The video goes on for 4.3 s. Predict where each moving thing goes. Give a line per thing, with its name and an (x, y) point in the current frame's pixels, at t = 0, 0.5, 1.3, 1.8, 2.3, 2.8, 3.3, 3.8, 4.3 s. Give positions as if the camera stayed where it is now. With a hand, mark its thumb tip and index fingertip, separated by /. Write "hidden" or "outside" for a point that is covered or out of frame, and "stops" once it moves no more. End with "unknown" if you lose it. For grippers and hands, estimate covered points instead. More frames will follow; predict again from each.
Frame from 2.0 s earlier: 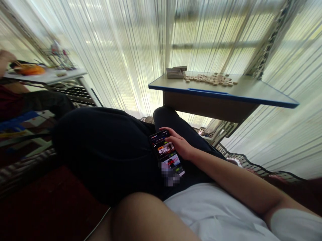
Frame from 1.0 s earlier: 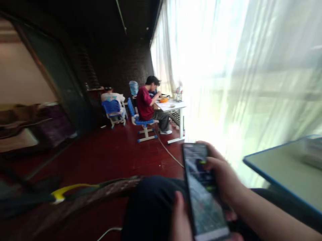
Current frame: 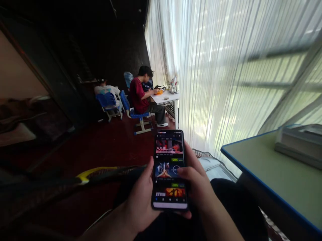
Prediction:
black smartphone: (170, 170) (137, 235) outside outside outside outside outside outside outside
left hand: (156, 157)/(180, 160) (122, 222)/(149, 216) (123, 225)/(141, 213) (126, 228)/(146, 218) (124, 232)/(145, 219) (123, 232)/(147, 222) (121, 236)/(142, 222) outside/(141, 228) (117, 240)/(141, 228)
right hand: (176, 169)/(178, 138) (138, 238)/(151, 188) outside/(148, 202) outside/(149, 206) outside/(149, 206) outside/(149, 209) outside/(150, 210) outside/(149, 210) outside/(148, 212)

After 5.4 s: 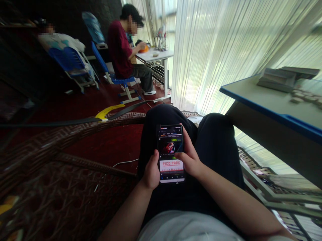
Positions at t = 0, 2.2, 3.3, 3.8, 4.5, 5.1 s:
right hand: (175, 152)/(180, 124) (180, 152)/(178, 128) (178, 148)/(176, 132) (177, 156)/(176, 132) (176, 158)/(179, 130) (172, 160)/(172, 131)

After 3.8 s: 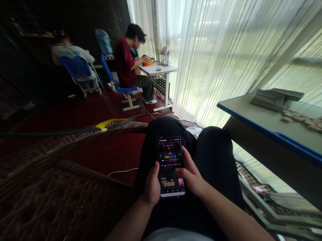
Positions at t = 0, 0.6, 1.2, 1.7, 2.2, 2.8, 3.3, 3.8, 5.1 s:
black smartphone: (171, 166) (171, 167) (168, 168) (169, 168) (174, 169) (174, 167) (173, 169) (174, 169) (178, 171)
left hand: (158, 159)/(167, 158) (156, 158)/(169, 156) (156, 160)/(162, 157) (156, 160)/(165, 158) (162, 155)/(172, 156) (159, 155)/(176, 156) (161, 157)/(173, 159) (160, 161)/(173, 161) (165, 163)/(176, 164)
right hand: (176, 168)/(176, 144) (175, 170)/(179, 142) (172, 171)/(172, 143) (174, 177)/(175, 143) (179, 175)/(181, 142) (178, 171)/(181, 143) (175, 184)/(181, 158) (171, 183)/(172, 160) (179, 181)/(183, 158)

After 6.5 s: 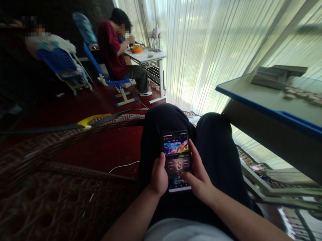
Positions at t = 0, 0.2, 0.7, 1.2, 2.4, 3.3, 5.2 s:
right hand: (181, 170)/(189, 142) (183, 167)/(190, 142) (181, 169)/(188, 141) (183, 168)/(189, 141) (181, 168)/(188, 141) (185, 160)/(185, 145) (184, 157)/(184, 144)

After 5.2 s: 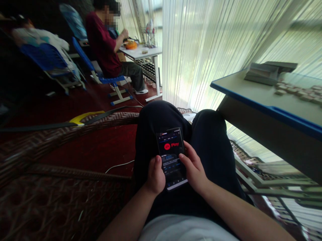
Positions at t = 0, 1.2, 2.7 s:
left hand: (157, 153)/(171, 155) (156, 147)/(167, 150) unknown
right hand: (180, 153)/(179, 140) (180, 162)/(181, 141) (179, 171)/(183, 140)

